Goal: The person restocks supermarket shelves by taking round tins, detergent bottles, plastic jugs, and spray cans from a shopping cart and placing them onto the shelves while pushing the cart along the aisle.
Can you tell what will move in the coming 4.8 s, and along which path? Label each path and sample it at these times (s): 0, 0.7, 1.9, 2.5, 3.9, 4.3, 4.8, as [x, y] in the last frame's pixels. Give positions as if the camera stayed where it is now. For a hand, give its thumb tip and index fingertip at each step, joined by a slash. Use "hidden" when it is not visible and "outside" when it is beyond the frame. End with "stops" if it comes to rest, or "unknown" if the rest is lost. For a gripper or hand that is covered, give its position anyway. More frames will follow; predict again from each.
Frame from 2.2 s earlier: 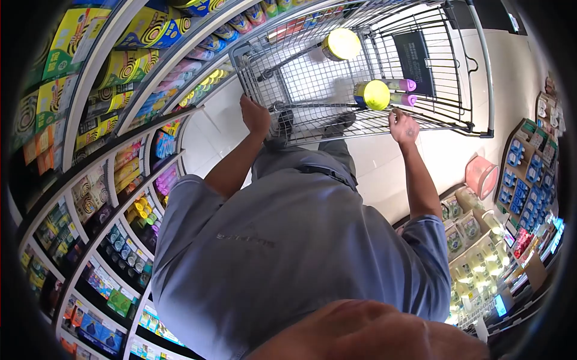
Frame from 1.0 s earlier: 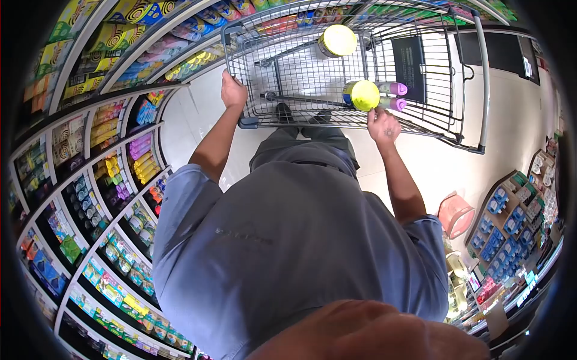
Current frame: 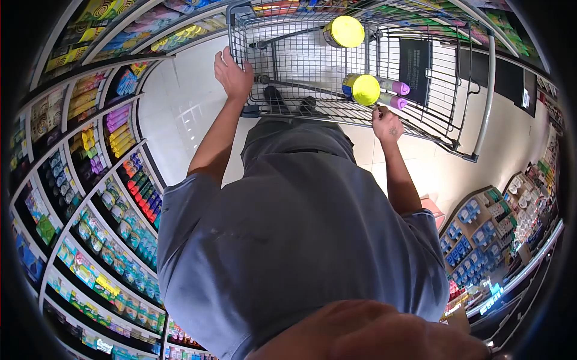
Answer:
wire shopping cart: [347, 67] [360, 57] [360, 57] [360, 57] [360, 57] [360, 57] [365, 55]
yellow round tin: [344, 32] [344, 32] [346, 12] outside outside outside hidden
left hand: [246, 63]/[229, 49] [328, 39]/[311, 25] [338, 17]/outside outside outside outside outside
right hand: [376, 110]/[381, 112] [366, 24]/[362, 31] [371, 10]/[366, 3] outside [333, 23]/[328, 22] [329, 43]/[326, 40] [350, 69]/[351, 58]

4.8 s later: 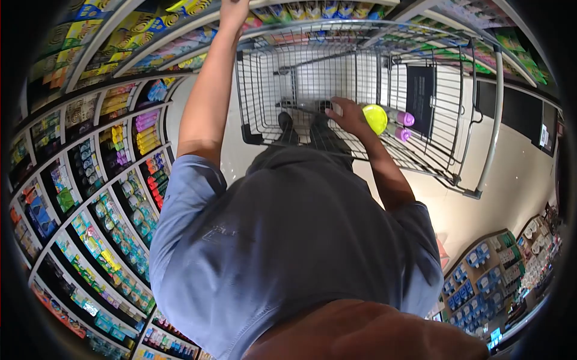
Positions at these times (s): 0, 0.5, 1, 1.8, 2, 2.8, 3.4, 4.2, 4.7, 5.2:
wire shopping cart: [356, 94] [346, 106] [333, 135] [304, 162] [295, 164] [306, 186] [279, 165] [272, 163] [263, 158] [259, 153]
blue round tin with yellow lid: [372, 120] [372, 120] [372, 120] [372, 120] [372, 120] [372, 120] [372, 120] [231, 151] [229, 133] [228, 133]
left hand: outside [241, 91]/[237, 91] [235, 158]/[230, 154] [257, 234]/[245, 236] [280, 241]/[270, 240] [386, 226]/[386, 221] [342, 224]/[338, 220] [247, 147]/[229, 143] [238, 131]/[212, 133] [241, 132]/[214, 128]
right hand: [327, 112]/[332, 101] [343, 154]/[350, 154] [338, 190]/[346, 183] [335, 217]/[338, 208] [336, 206]/[339, 199] [380, 228]/[382, 219] [371, 211]/[373, 206] [358, 165]/[359, 159] [350, 142]/[345, 132] [343, 138]/[340, 129]

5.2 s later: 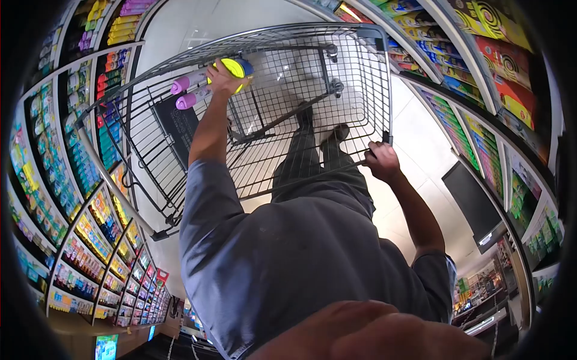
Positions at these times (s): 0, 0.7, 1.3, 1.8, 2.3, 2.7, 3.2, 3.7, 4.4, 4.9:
wire shopping cart: [248, 112] [228, 83] [216, 86] [216, 86] [206, 89] [204, 89] [201, 91] [201, 92] [199, 99] [214, 91]
blue round tin with yellow lid: [232, 74] [297, 136] [388, 76] outside hidden hidden hidden hidden hidden hidden
left hand: [248, 81]/[218, 59] [301, 154]/[246, 113] [384, 132]/[431, 56] [337, 75]/outside [312, 93]/[292, 72] [313, 93]/[295, 73] [313, 99]/[299, 80] [313, 100]/[300, 81] [210, 72]/[200, 67] [175, 99]/[170, 78]
right hand: [365, 164]/[369, 156] [371, 140]/[374, 129] [393, 107]/[407, 65] [435, 31]/[406, 10] unknown

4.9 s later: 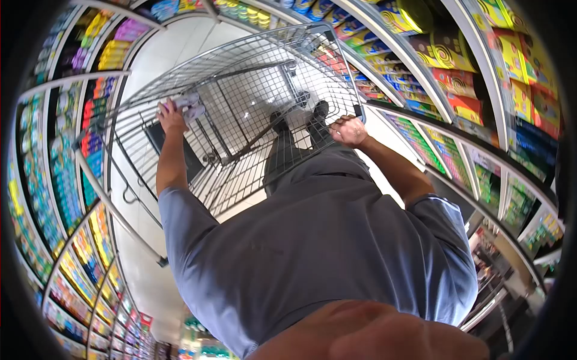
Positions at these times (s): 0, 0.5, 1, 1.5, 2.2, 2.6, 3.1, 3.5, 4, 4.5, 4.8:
wire shopping cart: [230, 121] [232, 121] [236, 121] [223, 111] stops
spray can with purple cap: [185, 102] [184, 100] [200, 107] [257, 129] [287, 85] [304, 82] [302, 86] [303, 86] [408, 151] [448, 218] [455, 222]
spray can with purple cap: [191, 112] [190, 114] [211, 116] [256, 139] [262, 123] [254, 148] [268, 134] [253, 136] [329, 157] [430, 197] [444, 201]
left hand: [186, 128]/[180, 107] [180, 127]/[176, 113] [208, 129]/[195, 124] [263, 141]/[256, 142] [268, 156]/[272, 132] [279, 172]/[285, 141] [281, 161]/[280, 124] [288, 149]/[275, 124] [371, 193]/[376, 164] [450, 227]/[456, 212] [461, 228]/[465, 216]
right hand: [332, 132]/[334, 128] [334, 133]/[337, 128] [334, 135]/[336, 128] [279, 134]/[265, 117] [294, 103]/[300, 86] [296, 99]/[299, 88] [299, 100]/[294, 97] [295, 104]/[295, 95] [421, 183]/[415, 163] [456, 240]/[456, 225] [464, 239]/[465, 224]

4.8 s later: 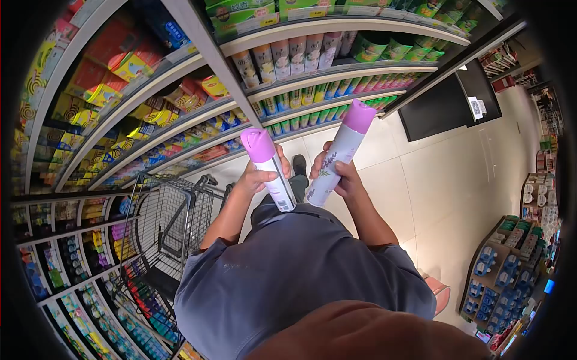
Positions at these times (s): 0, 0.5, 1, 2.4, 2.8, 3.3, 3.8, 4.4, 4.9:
spray can with purple cap: [340, 155] [380, 66] [382, 60] [373, 58] [365, 43] [350, 47] [342, 48] [346, 45] [346, 45]
spray can with purple cap: [270, 169] [330, 74] [339, 78] [312, 94] [308, 97] [313, 95] [309, 102] [334, 79] [376, 56]
left hand: [274, 177]/[281, 152] [336, 82]/[342, 66] [352, 87]/[343, 71] [325, 97]/[312, 84] [323, 98]/[308, 88] [328, 97]/[312, 85] [323, 104]/[309, 91] [349, 87]/[335, 72] [345, 56]/[321, 28]
right hand: [338, 166]/[324, 147] [392, 70]/[363, 62] [371, 67]/[369, 63] [367, 61]/[371, 50] [354, 51]/[359, 39] [340, 48]/[350, 40] [335, 52]/[348, 52] [347, 93]/[342, 70] [370, 71]/[365, 58]

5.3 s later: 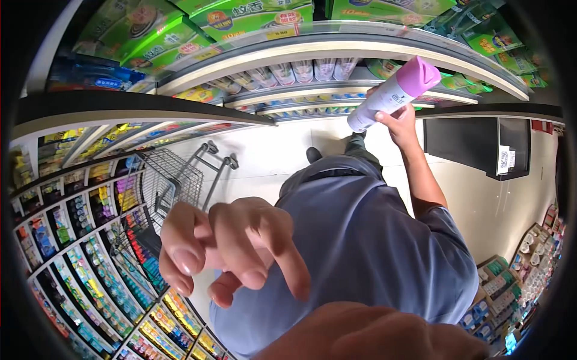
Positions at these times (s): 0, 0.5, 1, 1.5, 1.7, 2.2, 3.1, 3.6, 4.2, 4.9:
spray can with purple cap: [392, 95] [399, 94] [397, 94] [393, 93] [392, 91] [390, 91] [390, 95] [391, 104] [385, 108] [398, 85]
left hand: [239, 300]/[178, 284] [243, 308]/[180, 304] [250, 307]/[174, 305] [241, 307]/[170, 305] [214, 308]/[151, 301] [219, 301]/[156, 299] [252, 298]/[190, 300] [333, 129]/[333, 105] [349, 133]/[335, 108] [301, 150]/[285, 137]
right hand: [376, 115]/[376, 92] [378, 111]/[382, 88] [375, 111]/[381, 88] [373, 111]/[378, 88] [371, 111]/[376, 87] [370, 111]/[375, 87] [369, 116]/[375, 90] [376, 128]/[372, 91] [367, 118]/[376, 104] [383, 95]/[399, 71]

